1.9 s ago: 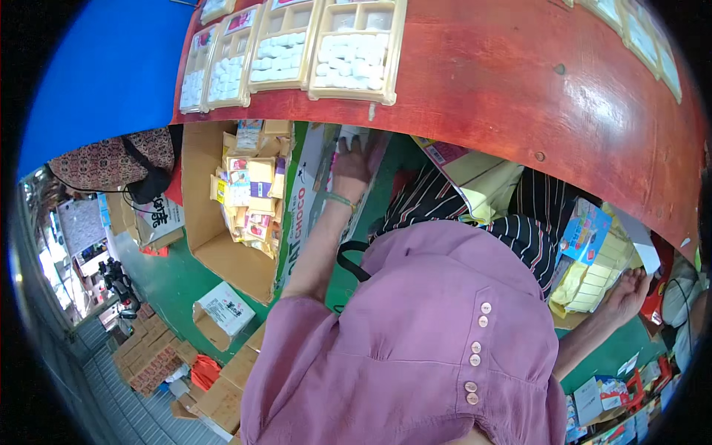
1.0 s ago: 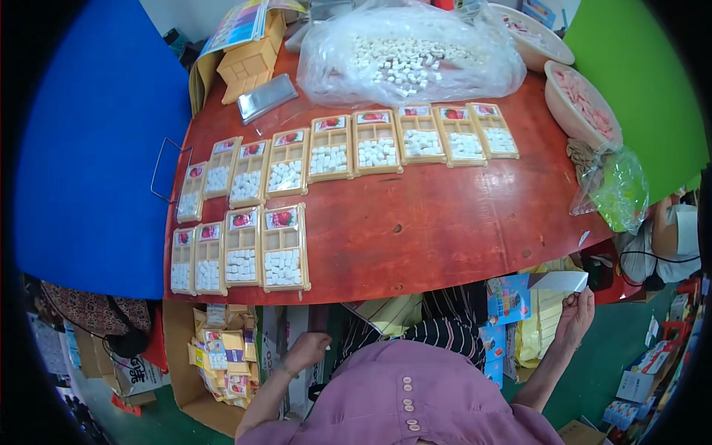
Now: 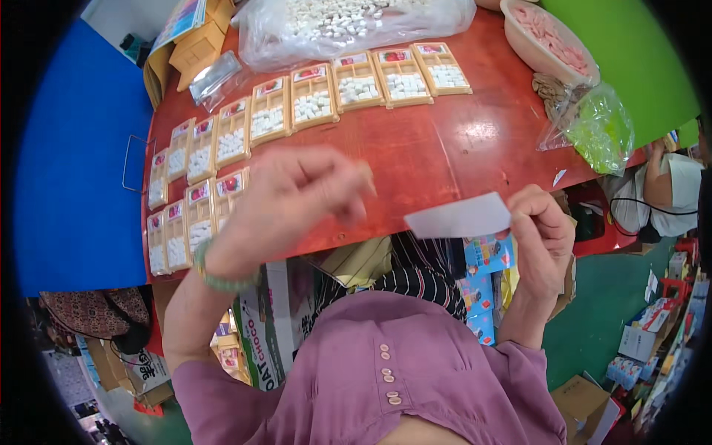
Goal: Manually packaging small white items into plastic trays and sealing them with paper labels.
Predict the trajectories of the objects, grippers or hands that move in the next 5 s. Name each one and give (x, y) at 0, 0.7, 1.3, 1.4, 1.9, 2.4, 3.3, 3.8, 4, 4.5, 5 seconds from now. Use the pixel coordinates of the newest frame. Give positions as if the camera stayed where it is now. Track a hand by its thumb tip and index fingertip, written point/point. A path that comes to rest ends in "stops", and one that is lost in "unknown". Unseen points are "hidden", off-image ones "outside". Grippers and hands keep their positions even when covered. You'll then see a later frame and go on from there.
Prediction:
beige plastic tray of white candies: (230, 197) (230, 197) (230, 197) (230, 197) (231, 208) (268, 210) (297, 212) stops
pink paper label strip: (458, 218) (332, 266) (296, 285) (289, 284) (207, 278) (238, 272) (292, 196) (295, 194) (297, 193) stops
left hand: (360, 172)/(363, 193) (297, 303)/(291, 305) (252, 321)/(249, 319) (248, 316)/(245, 317) (190, 317)/(193, 309) (212, 307)/(214, 306) (257, 197)/(247, 216) (260, 194)/(249, 213) (264, 196)/(254, 212) (265, 198)/(256, 211) (270, 194)/(252, 210)
right hand: (515, 216)/(514, 221) (328, 354)/(334, 314) (358, 239)/(357, 235) (348, 240)/(347, 237) (231, 229)/(226, 224) (272, 225)/(269, 219) (332, 181)/(344, 183) (336, 178)/(346, 181) (335, 178)/(346, 181) (337, 183)/(347, 186) (342, 187)/(349, 187)

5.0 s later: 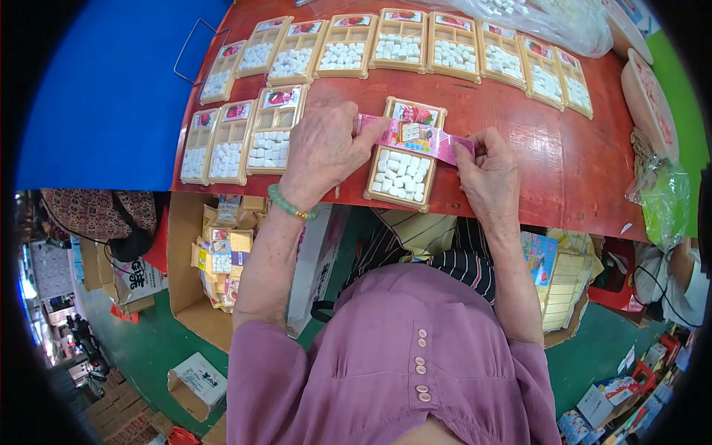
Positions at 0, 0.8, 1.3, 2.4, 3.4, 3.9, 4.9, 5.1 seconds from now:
beige plastic tray of white candies: (406, 156) (403, 156) (401, 155) (406, 237) (406, 232) (425, 246) (428, 333) (435, 335)
pink paper label strip: (415, 137) (417, 138) (413, 135) (407, 221) (408, 234) (420, 255) (407, 327) (413, 333)
left hand: (380, 124)/(346, 134) (395, 139)/(352, 136) (396, 142)/(355, 135) (384, 226)/(364, 227) (383, 243)/(363, 250) (393, 262)/(375, 258) (386, 323)/(397, 308) (395, 323)/(407, 309)
right hand: (461, 148)/(468, 151) (478, 158)/(495, 136) (410, 199)/(420, 149) (431, 248)/(420, 232) (434, 234)/(431, 213) (438, 250)/(431, 229) (441, 349)/(423, 332) (450, 341)/(426, 331)

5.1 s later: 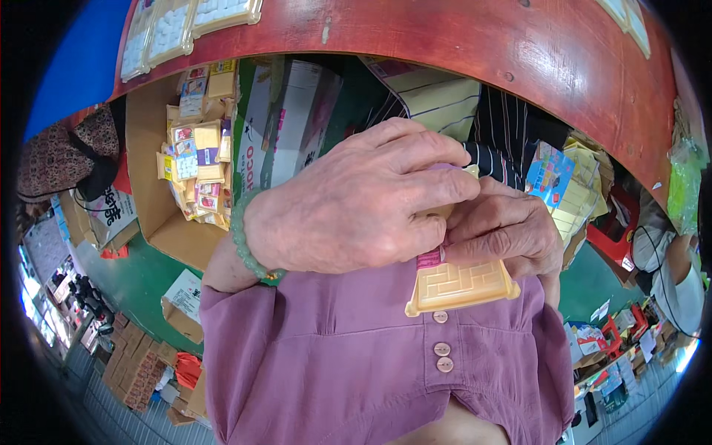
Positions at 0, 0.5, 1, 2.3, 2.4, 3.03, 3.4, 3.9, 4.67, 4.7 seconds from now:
beige plastic tray of white candies: (457, 258) (465, 244) (469, 249) (202, 146) (153, 158) hidden hidden hidden hidden hidden
pink paper label strip: (432, 255) (447, 234) (451, 250) (195, 151) (148, 161) hidden hidden hidden hidden hidden
yellow label backing sheet: (432, 100) (432, 100) (432, 100) (432, 100) (432, 100) (432, 100) (427, 94) (419, 94) (413, 95) (413, 97)
left hand: (407, 239)/(427, 220) (439, 226)/(447, 208) (450, 228)/(482, 186) (198, 168)/(203, 166) (160, 174)/(167, 176) (406, 93)/(405, 93) (389, 95)/(388, 88) (395, 126)/(397, 123) (384, 133)/(391, 132) (385, 133)/(391, 132)
right hand: (476, 268)/(451, 255) (478, 266)/(477, 245) (490, 277)/(481, 258) (432, 202)/(445, 86) (472, 161)/(478, 84) (443, 143)/(451, 104) (421, 143)/(427, 106) (433, 149)/(439, 143) (440, 146)/(427, 133) (440, 145)/(427, 132)

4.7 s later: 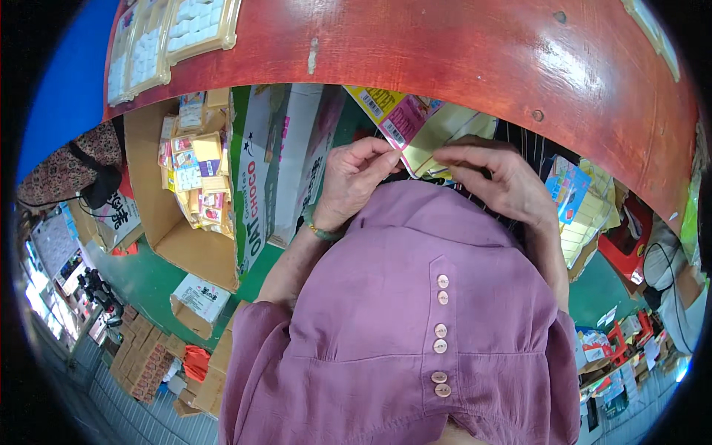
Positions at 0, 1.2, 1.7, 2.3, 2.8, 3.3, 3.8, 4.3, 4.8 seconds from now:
pink paper label strip: (407, 119) (409, 122) (409, 120) (408, 121) (522, 162) (595, 204) (421, 193) (292, 193) (313, 228)
yellow label backing sheet: (425, 127) (418, 122) (418, 117) (415, 116) (415, 129) (426, 129) (472, 168) stops
left hand: (393, 155)/(400, 153) (404, 158)/(406, 154) (401, 157)/(406, 153) (402, 152)/(405, 155) (379, 147)/(381, 155) (383, 148)/(377, 161) (417, 222)/(423, 222) (275, 237)/(276, 242) (238, 303)/(242, 297)
right hand: (453, 171)/(440, 156) (426, 150)/(419, 141) (415, 159)/(415, 145) (413, 150)/(413, 145) (566, 121)/(560, 106) (619, 235)/(616, 231) (457, 214)/(464, 218) (393, 221)/(396, 190) (402, 155)/(385, 140)

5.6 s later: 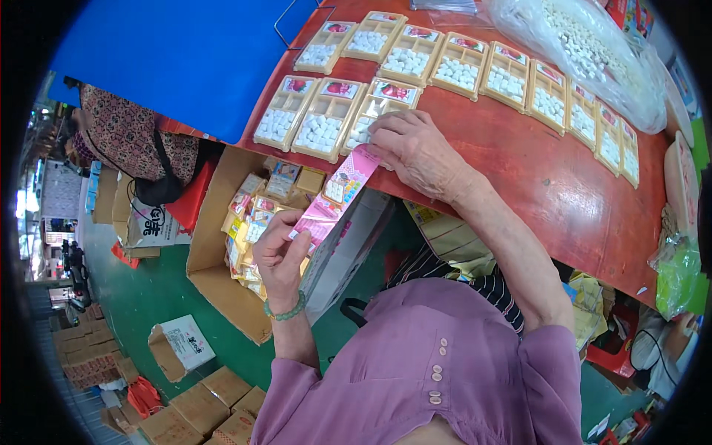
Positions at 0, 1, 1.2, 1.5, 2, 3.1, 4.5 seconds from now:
beige plastic tray of white candies: (380, 116) (486, 162) (483, 164) (481, 163) (490, 187) (497, 199) (507, 204)
pink paper label strip: (337, 194) (451, 175) (485, 164) (502, 158) (507, 181) (510, 187) (518, 195)
left hand: (305, 235)/(305, 234) (416, 172)/(410, 160) (446, 133)/(439, 131) (478, 119)/(474, 118) (476, 149)/(461, 152) (487, 162)/(473, 157) (496, 175)/(469, 169)
right hand: (382, 154)/(377, 143) (504, 206)/(498, 196) (525, 204)/(519, 202) (528, 205)/(516, 208) (545, 219)/(532, 221) (542, 216)/(529, 229) (543, 226)/(543, 235)

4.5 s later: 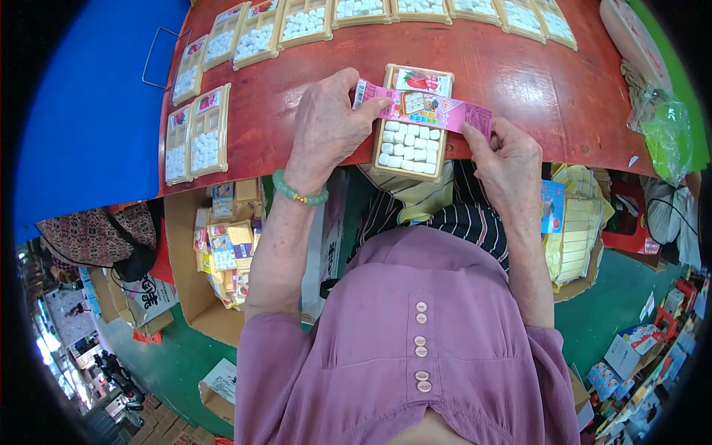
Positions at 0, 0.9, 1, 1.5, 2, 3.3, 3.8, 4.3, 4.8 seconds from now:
beige plastic tray of white candies: (413, 123) (425, 130) (426, 131) (431, 167) (421, 184) (410, 180) (421, 187) (434, 193) (446, 192)
pink paper label strip: (423, 108) (431, 118) (432, 118) (434, 153) (423, 167) (413, 170) (420, 187) (432, 193) (442, 194)
left hand: (385, 100)/(352, 108) (402, 110)/(369, 111) (401, 111)/(370, 115) (407, 153)/(372, 163) (397, 166)/(386, 168) (386, 170)/(375, 160) (397, 188)/(380, 189) (411, 193)/(390, 196) (417, 198)/(403, 193)
right hand: (471, 129)/(479, 139) (412, 174)/(422, 111) (429, 167)/(425, 114) (447, 196)/(431, 152) (436, 209)/(418, 171) (429, 221)/(413, 176) (451, 188)/(455, 165) (456, 193)/(451, 165) (464, 191)/(457, 163)

